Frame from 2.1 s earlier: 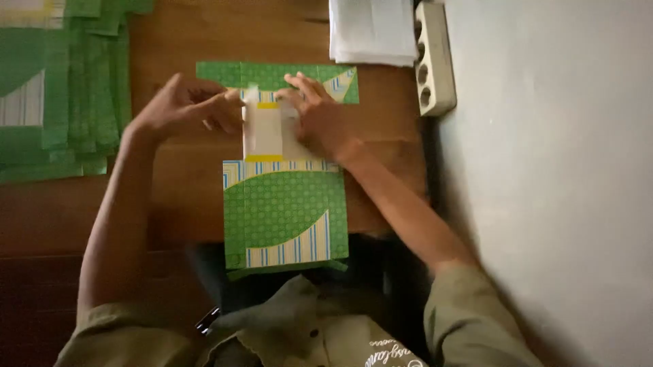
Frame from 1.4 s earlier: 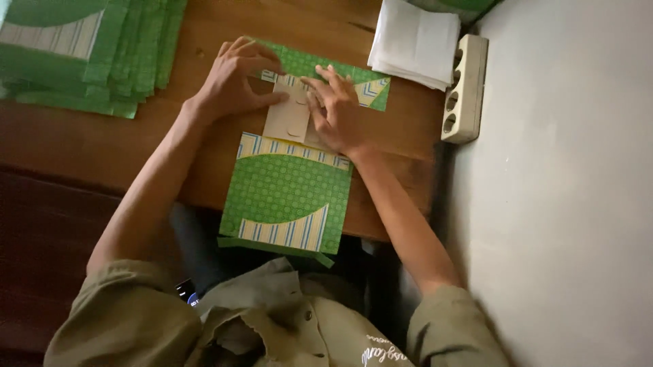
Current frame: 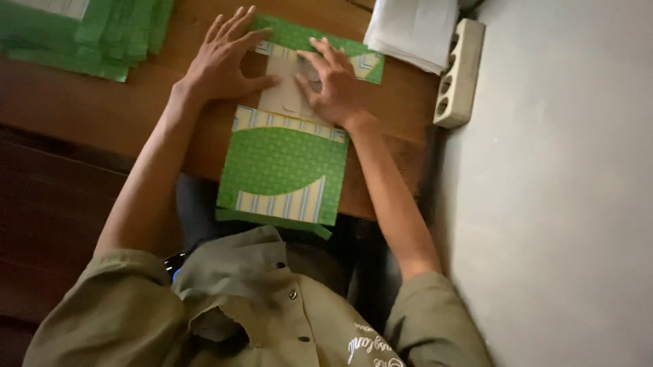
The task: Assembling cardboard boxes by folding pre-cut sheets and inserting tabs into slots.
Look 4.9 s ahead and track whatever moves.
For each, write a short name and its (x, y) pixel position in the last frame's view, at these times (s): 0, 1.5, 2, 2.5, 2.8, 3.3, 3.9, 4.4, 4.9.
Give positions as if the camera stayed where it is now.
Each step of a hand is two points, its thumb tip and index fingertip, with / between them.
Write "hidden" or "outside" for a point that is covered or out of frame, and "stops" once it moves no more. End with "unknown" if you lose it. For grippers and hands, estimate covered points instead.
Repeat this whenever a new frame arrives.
green patterned cardboard box blank: (290, 128) (295, 130) (295, 129) (295, 129) (296, 129) (268, 103) (290, 104) (278, 122) (278, 113)
left hand: (277, 81)/(272, 29) (281, 61)/(278, 18) (277, 93)/(278, 23) (290, 89)/(283, 59) (268, 61)/(275, 45) (210, 19)/(208, 18) (325, 175)/(334, 167) (334, 159)/(327, 113) (340, 120)/(342, 73)
right hand: (296, 77)/(297, 52) (298, 77)/(300, 51) (299, 75)/(301, 51) (309, 52)/(313, 59) (333, 62)/(329, 47) (377, 53)/(384, 44) (409, 39)/(382, 58) (379, 79)/(384, 85) (357, 86)/(356, 89)

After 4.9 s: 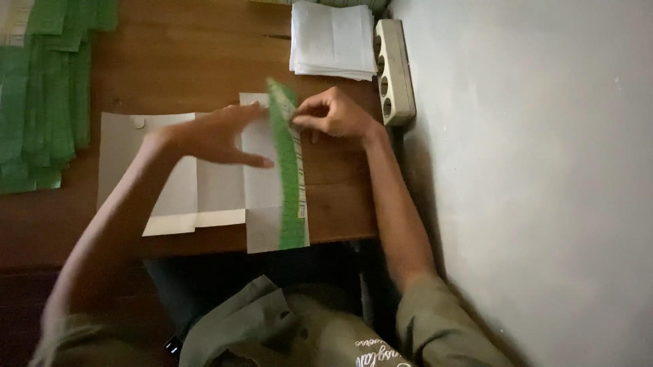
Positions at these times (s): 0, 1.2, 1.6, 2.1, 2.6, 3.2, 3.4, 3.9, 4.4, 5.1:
green patterned cardboard box blank: (219, 173) (205, 166) stops
left hand: (282, 163)/(275, 114) (285, 152)/(284, 97) (283, 152)/(283, 96) (283, 152)/(282, 97) (281, 153)/(281, 96) (283, 153)/(282, 96) (283, 153)/(281, 96) (282, 153)/(281, 96) (282, 152)/(282, 96) (244, 93)/(246, 66)
right hand: (292, 123)/(292, 125) (293, 135)/(312, 106) (294, 167)/(303, 113) (293, 212)/(303, 127) (291, 156)/(307, 123) (295, 152)/(309, 115) (292, 182)/(307, 123) (291, 193)/(306, 122) (289, 119)/(314, 113) (298, 170)/(261, 154)

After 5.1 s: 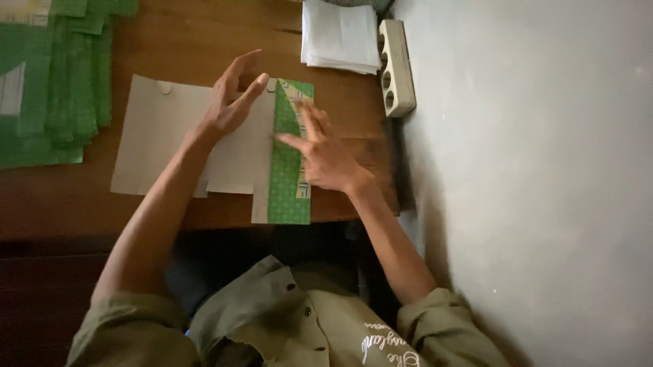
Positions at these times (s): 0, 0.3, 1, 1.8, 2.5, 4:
green patterned cardboard box blank: (225, 147) (222, 148) (251, 142) (241, 147) (247, 146) (229, 139)
left hand: (264, 78)/(263, 54) (261, 76)/(261, 56) (93, 208)/(123, 158) (189, 297)/(197, 309) (190, 261)/(194, 271) (299, 156)/(305, 111)
right hand: (308, 153)/(275, 137) (301, 156)/(270, 147) (371, 115)/(384, 112) (337, 137)/(343, 135) (339, 139)/(343, 137) (314, 145)/(322, 126)

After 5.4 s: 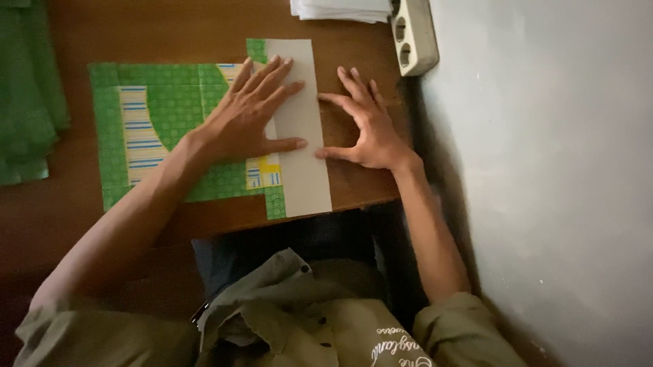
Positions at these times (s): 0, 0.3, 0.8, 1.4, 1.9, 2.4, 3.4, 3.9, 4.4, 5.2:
green patterned cardboard box blank: (220, 133) (219, 133) (218, 132) (219, 132) (220, 131) (221, 133) (220, 131) (220, 132) (218, 132) outside
left hand: (305, 144)/(305, 81) (304, 146)/(305, 81) (306, 146)/(305, 78) (306, 145)/(305, 82) (306, 145)/(305, 81) (306, 145)/(305, 81) (294, 105)/(271, 51) (296, 115)/(280, 58) (297, 126)/(284, 41) (313, 158)/(313, 77)
right hand: (318, 154)/(319, 97) (316, 127)/(325, 84) (313, 87)/(327, 56) (323, 164)/(322, 63) (314, 126)/(320, 63) (315, 87)/(328, 60) (305, 114)/(316, 61) (302, 104)/(312, 63) (293, 104)/(315, 57) (604, 25)/(588, 20)

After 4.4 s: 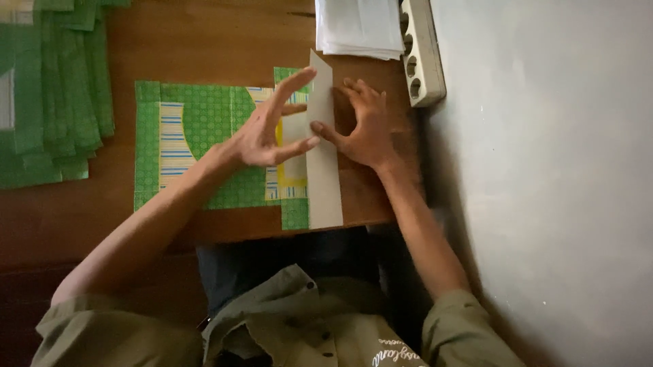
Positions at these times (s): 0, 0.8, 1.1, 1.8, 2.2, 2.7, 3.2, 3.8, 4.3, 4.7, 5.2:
green patterned cardboard box blank: (245, 147) (412, 35) (315, 145) (286, 112) (287, 92) (283, 103) (287, 102) (282, 100) stops
left hand: (317, 145)/(312, 72) (331, 173)/(337, 103) (216, 76)/(264, 47) (241, 44)/(231, 48) (289, 100)/(247, 27) (316, 160)/(332, 131) (331, 161)/(335, 128) (329, 178)/(334, 129) stops
right hand: (313, 126)/(334, 87) (580, 74)/(569, 69) (406, 290)/(363, 257) (299, 217)/(279, 218) (285, 209)/(269, 200) (369, 180)/(361, 162) (340, 186)/(347, 157) (337, 170)/(352, 134) (336, 180)/(351, 136) (339, 196)/(349, 144) (331, 152)/(353, 138)

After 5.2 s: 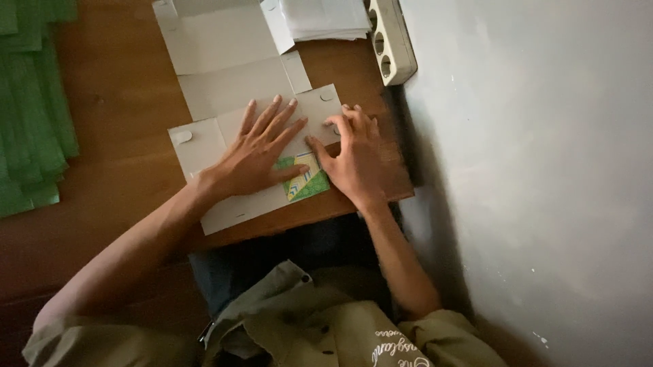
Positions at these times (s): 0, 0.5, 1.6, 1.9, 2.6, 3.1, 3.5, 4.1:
left hand: (306, 171)/(307, 124) (306, 173)/(307, 123) (241, 226)/(186, 197) (242, 223)/(192, 197) (261, 213)/(253, 184) (242, 204)/(245, 181) (240, 189)/(232, 140) (261, 220)/(233, 139)
right hand: (306, 144)/(326, 126) (314, 173)/(322, 130) (291, 181)/(259, 150) (290, 184)/(257, 152) (278, 187)/(258, 148) (260, 188)/(258, 150) (261, 186)/(255, 153) (260, 186)/(254, 154)

